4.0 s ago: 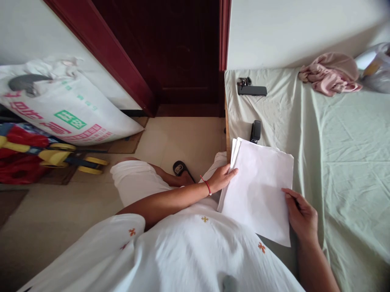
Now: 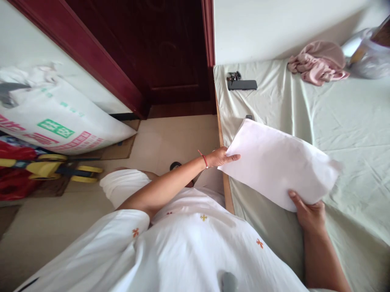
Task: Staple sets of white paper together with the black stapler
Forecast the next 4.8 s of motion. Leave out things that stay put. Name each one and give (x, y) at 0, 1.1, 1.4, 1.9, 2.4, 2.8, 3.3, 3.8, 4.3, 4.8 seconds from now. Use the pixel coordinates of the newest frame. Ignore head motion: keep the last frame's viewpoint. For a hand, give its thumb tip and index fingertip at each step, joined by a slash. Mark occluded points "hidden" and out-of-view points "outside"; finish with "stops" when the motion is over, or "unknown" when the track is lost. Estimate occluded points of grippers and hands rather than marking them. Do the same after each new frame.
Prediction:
stack of white paper: (277, 165) (279, 202) (276, 167) (255, 173) (246, 184) (249, 186) (263, 187) (268, 179) (271, 171) (270, 174)
left hand: (242, 159)/(240, 160) (237, 166)/(236, 168) (237, 160)/(236, 160) (227, 160)/(227, 161) (223, 167)/(221, 170) (232, 166)/(219, 170) (248, 168)/(228, 161) (236, 141)/(242, 137) (238, 136)/(242, 127) (236, 137)/(248, 129)

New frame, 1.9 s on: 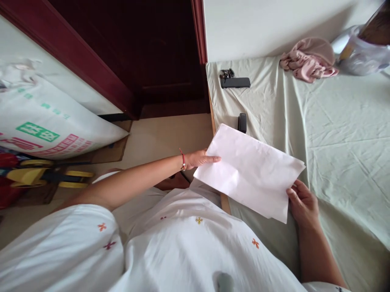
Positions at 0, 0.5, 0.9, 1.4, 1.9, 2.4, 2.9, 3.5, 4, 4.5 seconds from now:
stack of white paper: (250, 171) (241, 183) (244, 184) (258, 185) (263, 176) (266, 169) (264, 171) (262, 175) (264, 166) (267, 167)
left hand: (221, 160)/(222, 160) (217, 167)/(216, 170) (226, 166)/(214, 170) (242, 167)/(222, 161) (231, 140)/(236, 136) (232, 135)/(236, 126) (230, 136)/(241, 128) (229, 135)/(230, 120) (239, 162)/(230, 169) (233, 154)/(227, 160)
right hand: (285, 188)/(286, 177) (282, 185)/(288, 170) (283, 186)/(282, 176) (281, 183)/(278, 179) (280, 170)/(280, 173) (284, 167)/(285, 170) unknown

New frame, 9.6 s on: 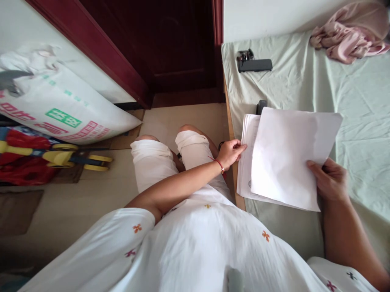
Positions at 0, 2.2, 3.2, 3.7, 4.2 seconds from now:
stack of white paper: (285, 158) (279, 161) stops

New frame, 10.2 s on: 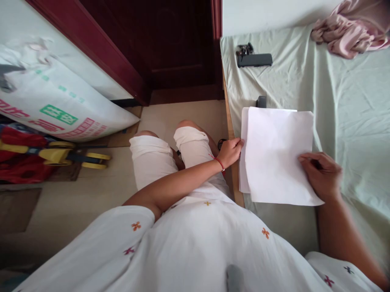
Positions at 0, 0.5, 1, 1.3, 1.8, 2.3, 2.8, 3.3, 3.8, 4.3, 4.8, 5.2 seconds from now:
stack of white paper: (278, 156) (279, 150) (276, 152) (275, 152) (275, 152) (275, 151) (273, 151) (271, 151) (269, 150) (268, 150) (265, 120) (280, 98)
left hand: (245, 140)/(238, 150) (244, 140)/(239, 150) (244, 139)/(239, 150) (244, 138)/(238, 150) (245, 140)/(237, 150) (245, 140)/(237, 149) (244, 140)/(237, 149) (244, 140)/(238, 149) (243, 137)/(237, 147) (258, 151)/(245, 156) (247, 134)/(243, 147) (251, 135)/(247, 151)
right hand: (301, 158)/(300, 156) (300, 159)/(294, 156) (300, 161)/(292, 158) (299, 161)/(290, 160) (299, 161)/(290, 160) (299, 161)/(289, 160) (295, 160)/(289, 158) (294, 161)/(288, 161) (284, 166)/(284, 163) (284, 166)/(282, 163) (286, 167)/(286, 168) (294, 169)/(290, 157)

